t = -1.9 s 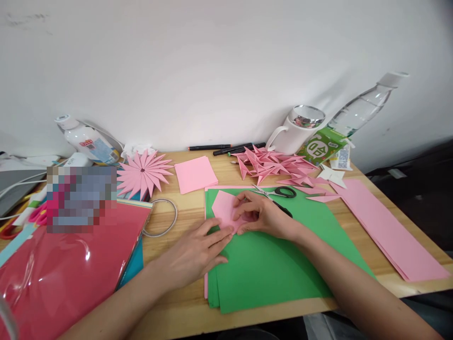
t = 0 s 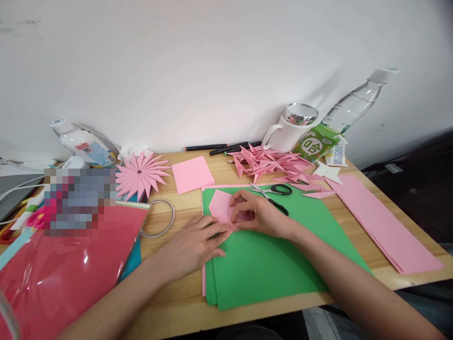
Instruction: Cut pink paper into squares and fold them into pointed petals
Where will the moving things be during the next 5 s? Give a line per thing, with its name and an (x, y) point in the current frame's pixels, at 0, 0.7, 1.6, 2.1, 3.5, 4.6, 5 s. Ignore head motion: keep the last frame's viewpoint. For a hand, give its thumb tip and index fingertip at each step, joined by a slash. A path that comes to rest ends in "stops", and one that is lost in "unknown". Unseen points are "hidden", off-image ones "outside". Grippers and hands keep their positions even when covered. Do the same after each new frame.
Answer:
pink paper square with folded corners: (224, 210) (228, 211) (229, 212) (228, 213) (227, 222) stops
left hand: (227, 256)/(234, 235) (226, 253)/(234, 236) (226, 256)/(229, 241) (221, 243)/(220, 236) (223, 242)/(225, 235) (223, 242)/(228, 238) (222, 244)/(227, 242)
right hand: (233, 228)/(234, 225) (250, 225)/(251, 227) (248, 220)/(261, 225) (253, 198)/(244, 198) (235, 229)/(235, 229) (236, 225)/(238, 227) (237, 225)/(238, 226)

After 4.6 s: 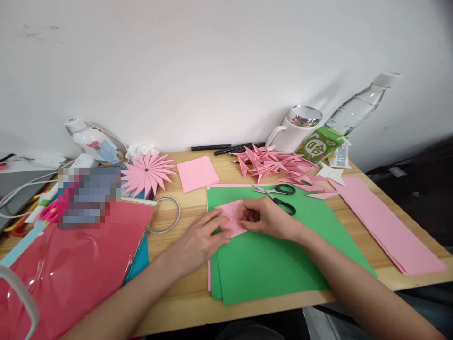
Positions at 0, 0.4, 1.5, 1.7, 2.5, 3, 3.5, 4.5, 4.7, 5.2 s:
left hand: (228, 239)/(233, 236) (227, 241)/(232, 239) (231, 238)/(235, 234) (231, 236)/(236, 233) (233, 247)/(234, 237) (235, 256)/(237, 240) (234, 255)/(239, 241) (233, 255)/(242, 241) (233, 255)/(243, 242) (233, 254)/(243, 244)
right hand: (241, 223)/(243, 224) (242, 223)/(243, 224) (239, 235)/(240, 230) (239, 234)/(240, 230) (243, 223)/(240, 226) (238, 231)/(233, 222) (238, 222)/(239, 222) (244, 229)/(246, 228) (246, 229)/(249, 230) (245, 230)/(245, 231)

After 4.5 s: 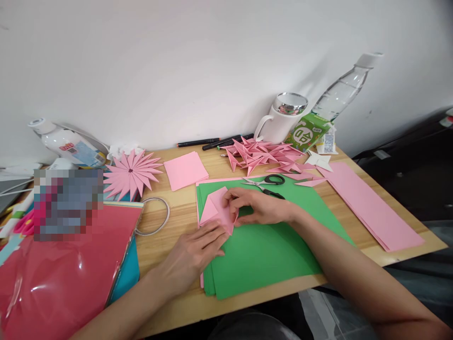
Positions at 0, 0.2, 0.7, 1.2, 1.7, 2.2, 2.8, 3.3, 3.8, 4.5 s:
left hand: (224, 251)/(232, 236) (223, 252)/(233, 237) (224, 251)/(233, 240) (224, 248)/(232, 232) (223, 249)/(233, 235) (225, 251)/(232, 234) (229, 257)/(232, 234) (230, 259)/(231, 234) (231, 260)/(230, 236) (227, 257)/(231, 237)

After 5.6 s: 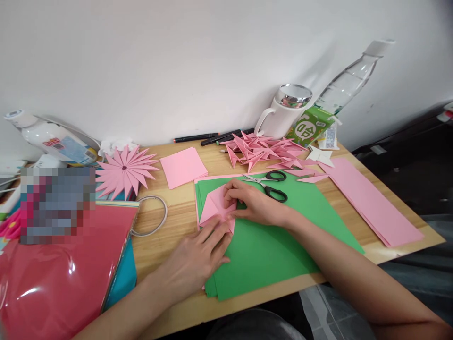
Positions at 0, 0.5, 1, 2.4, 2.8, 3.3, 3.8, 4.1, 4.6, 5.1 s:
pink paper square with folded corners: (219, 211) (219, 211) (219, 210) (220, 208) (221, 208) (215, 202) (216, 209) stops
left hand: (229, 260)/(232, 235) (228, 259)/(231, 235) (229, 258)/(232, 235) (234, 268)/(233, 234) (234, 264)/(228, 242) (201, 230)/(210, 222) (208, 228)/(219, 221) (213, 229)/(218, 222) (213, 235)/(222, 226) (213, 237)/(222, 228)
right hand: (227, 215)/(229, 211) (227, 215)/(230, 211) (227, 215)/(230, 210) (235, 198)/(241, 199) (245, 190)/(225, 189) (235, 207)/(233, 211) (226, 221)/(231, 218) (220, 214)/(229, 212) (220, 212)/(227, 211) (221, 212)/(226, 209)

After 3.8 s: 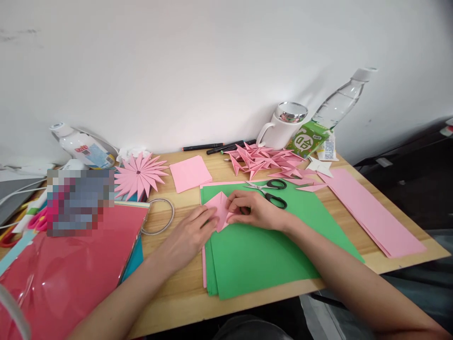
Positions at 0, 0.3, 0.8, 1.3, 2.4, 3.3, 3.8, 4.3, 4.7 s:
left hand: (212, 229)/(222, 223) (216, 230)/(221, 224) (216, 235)/(225, 228) (216, 237)/(225, 229) (218, 242)/(224, 234) stops
right hand: (229, 223)/(233, 220) (223, 217)/(232, 215) (224, 216)/(230, 214) (224, 216)/(229, 213) (225, 215)/(228, 214) (231, 217)/(231, 218) (238, 210)/(241, 212) (236, 211)/(237, 210) (233, 210)/(230, 207)

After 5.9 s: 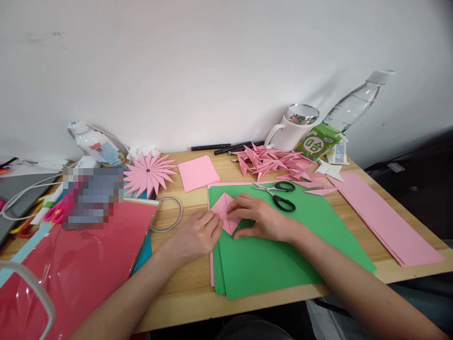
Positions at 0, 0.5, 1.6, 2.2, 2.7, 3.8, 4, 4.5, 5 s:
left hand: (218, 228)/(223, 224) (220, 228)/(226, 222) (224, 226)/(230, 222) (231, 241)/(228, 233) (226, 245)/(227, 233) (232, 235)/(230, 224) (237, 241)/(230, 227) (237, 246)/(229, 228) (239, 248)/(230, 226)
right hand: (234, 239)/(229, 225) (237, 226)/(232, 229) (231, 216)/(230, 218) (231, 216)/(230, 219) (232, 216)/(229, 219) (231, 216)/(233, 216) (231, 217)/(236, 215) (234, 220)/(239, 218) (237, 220)/(240, 218)

